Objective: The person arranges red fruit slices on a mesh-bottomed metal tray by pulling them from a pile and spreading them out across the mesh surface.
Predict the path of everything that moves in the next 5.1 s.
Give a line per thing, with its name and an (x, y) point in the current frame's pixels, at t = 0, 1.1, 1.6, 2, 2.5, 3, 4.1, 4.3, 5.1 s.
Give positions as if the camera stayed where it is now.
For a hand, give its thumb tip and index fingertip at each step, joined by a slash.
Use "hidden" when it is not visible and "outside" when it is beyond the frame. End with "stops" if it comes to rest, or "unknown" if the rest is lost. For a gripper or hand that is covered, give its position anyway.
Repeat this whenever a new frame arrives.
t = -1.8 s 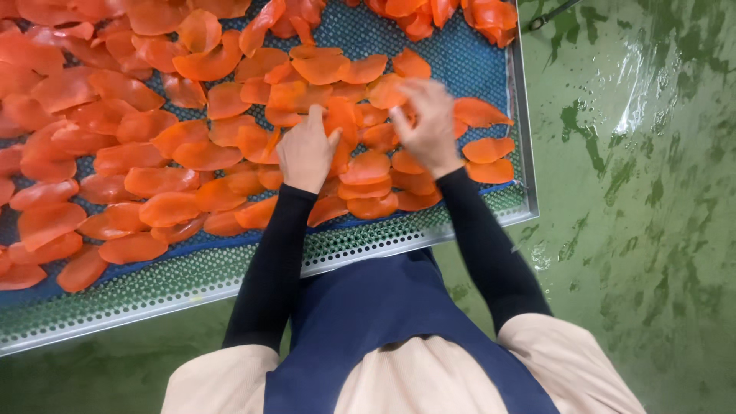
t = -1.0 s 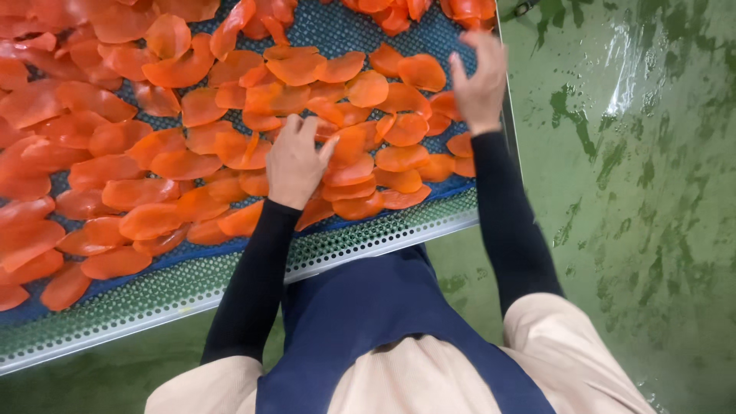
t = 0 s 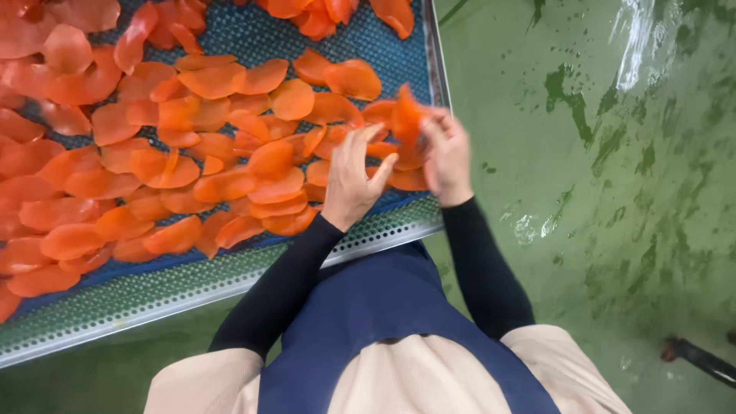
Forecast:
thin red fruit slice: (407, 118) (494, 108) (494, 108) (494, 108) hidden hidden hidden hidden hidden
pointed red fruit slice: hidden (393, 21) (381, 39) (377, 32) (373, 27) (370, 36) stops
glossy red fruit slices: hidden (312, 3) outside (301, 38) (288, 89) (288, 100) (265, 47) stops
orange-red fruit slice: hidden hidden hidden hidden hidden hidden (251, 110) (211, 127) hidden
small stack of red fruit slices: hidden hidden hidden hidden hidden hidden outside outside (221, 186)
left hand: (396, 157)/(386, 129) (358, 48)/(369, 18) outside unknown
right hand: (423, 118)/(422, 113) (402, 48)/(407, 27) (410, 53)/(402, 57) (379, 28)/outside (371, 60)/(363, 39) (306, 107)/(291, 77) (311, 10)/outside outside (259, 155)/(248, 158)

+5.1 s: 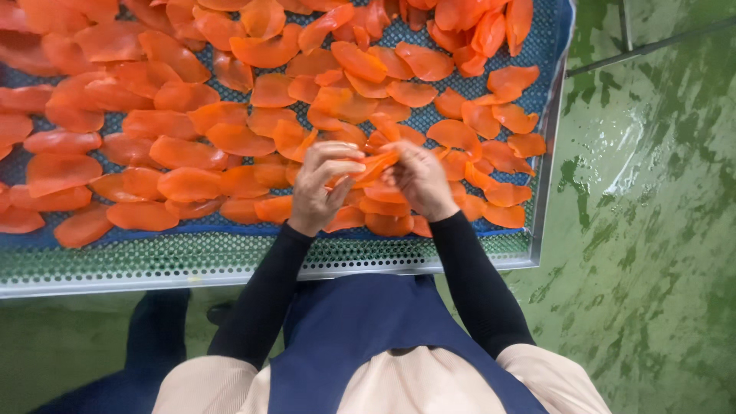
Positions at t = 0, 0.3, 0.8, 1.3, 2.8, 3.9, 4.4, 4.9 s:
small stack of red fruit slices: (375, 167) (360, 177) (315, 184) (296, 162) hidden hidden hidden hidden
long red fruit slice: hidden hidden hidden hidden (509, 48) (513, 74) (399, 120) (348, 57)
left hand: (363, 174)/(368, 166) (372, 181)/(380, 181) (310, 167)/(311, 163) (315, 173)/(312, 137) outside (357, 23)/(358, 12) (389, 125)/(380, 111) (299, 55)/(316, 34)
right hand: (400, 150)/(385, 150) (378, 171)/(367, 176) (425, 130)/(420, 122) (377, 153)/(376, 139) (502, 46)/(502, 47) (536, 88)/(528, 76) (420, 114)/(426, 95) (370, 66)/(374, 42)

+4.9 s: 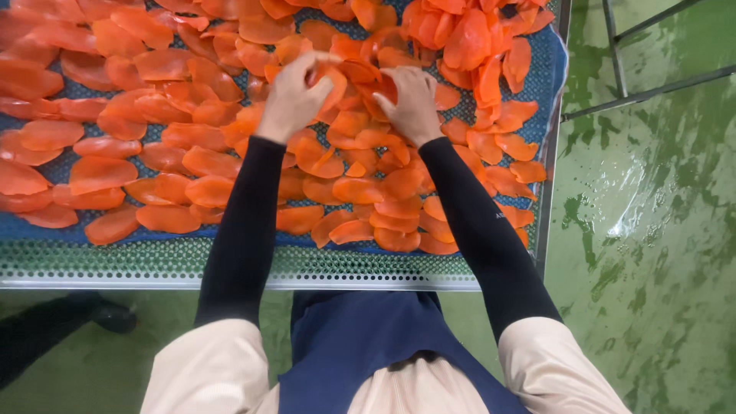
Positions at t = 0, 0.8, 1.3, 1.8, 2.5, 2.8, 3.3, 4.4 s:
broad red fruit slices: hidden hidden (532, 62) (541, 88) (453, 179) (461, 222) (382, 265) hidden
left hand: (320, 75)/(335, 59) (351, 44)/(350, 23) (377, 42)/(384, 25) (442, 128)/(445, 112) (442, 203)/(432, 181) (464, 238)/(446, 213) (373, 260)/(369, 257) (440, 160)/(440, 146)
right hand: (381, 91)/(385, 70) (428, 103)/(423, 76) (467, 114)/(465, 105) (547, 89)/(542, 79) (454, 189)/(458, 177) (455, 227)/(454, 216) (373, 213)/(365, 188) (508, 129)/(511, 117)

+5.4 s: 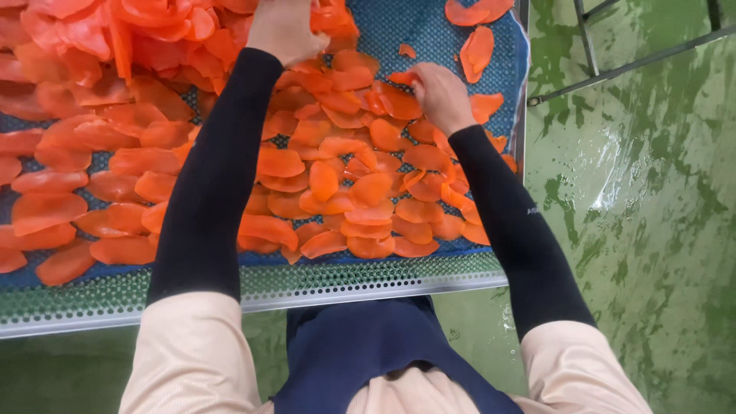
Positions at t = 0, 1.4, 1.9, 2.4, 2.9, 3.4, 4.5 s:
handful of red fruit slices: hidden hidden hidden (177, 10) (190, 77) (329, 163) (350, 212)
right hand: (418, 79)/(412, 76) (480, 86)/(478, 88) (472, 37)/(466, 31) (479, 28)/outside (423, 65)/(424, 54) (353, 184)/(347, 173) (383, 179)/(375, 176)

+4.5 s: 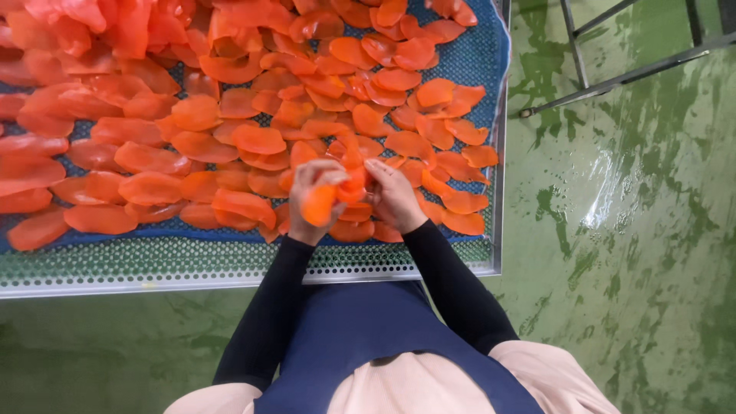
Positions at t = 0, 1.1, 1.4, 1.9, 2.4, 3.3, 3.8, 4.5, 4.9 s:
handful of red fruit slices: (333, 190) (311, 189) (321, 186) (339, 185) (350, 196) (395, 200) (410, 232) hidden hidden
left hand: (347, 187)/(338, 166) (329, 184)/(319, 176) (343, 182)/(326, 166) (370, 188)/(360, 178) (372, 206)/(358, 186) (425, 207)/(399, 209) (433, 258)/(399, 256) (243, 222)/(237, 208) (219, 201)/(210, 189)
right hand: (368, 160)/(361, 159) (470, 69)/(468, 67) (365, 188)/(365, 174) (456, 138)/(475, 113) (384, 210)/(391, 193) (434, 202)/(434, 193) (417, 228)/(404, 201) (281, 123)/(284, 99) (254, 36)/(236, 5)

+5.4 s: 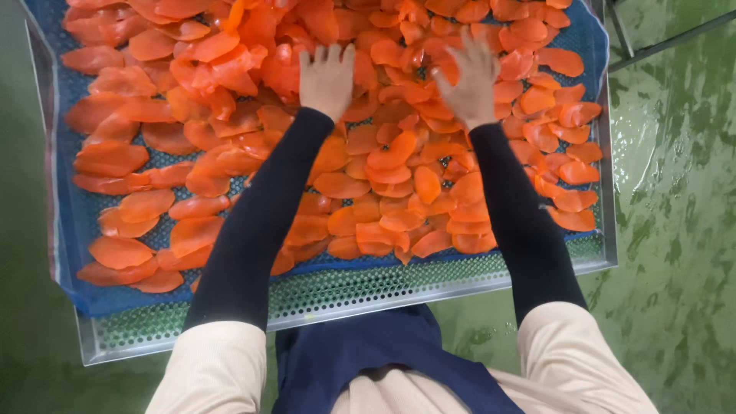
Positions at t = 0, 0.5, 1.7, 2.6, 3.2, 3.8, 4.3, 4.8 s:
curled red fruit slice: (443, 55) (380, 57) hidden hidden hidden hidden hidden hidden
bunch of red fruit slices: hidden hidden (240, 69) (191, 238) (119, 244) hidden hidden hidden
clump of red fruit slices: hidden hidden hidden hidden (198, 84) (192, 77) (162, 151) (186, 217)
left hand: (344, 75)/(344, 40) (329, 79)/(339, 63) (242, 48)/(228, 31) (193, 225)/(183, 224) (124, 232)/(122, 230) (166, 179)/(160, 160) (172, 207)/(150, 175) (156, 252)/(157, 239)
right hand: (436, 61)/(447, 32) (390, 59)/(379, 69) (310, 90)/(314, 81) (251, 121)/(267, 114) (254, 193)/(223, 180) (221, 90)/(189, 54) (185, 161)/(165, 122) (199, 215)/(196, 202)

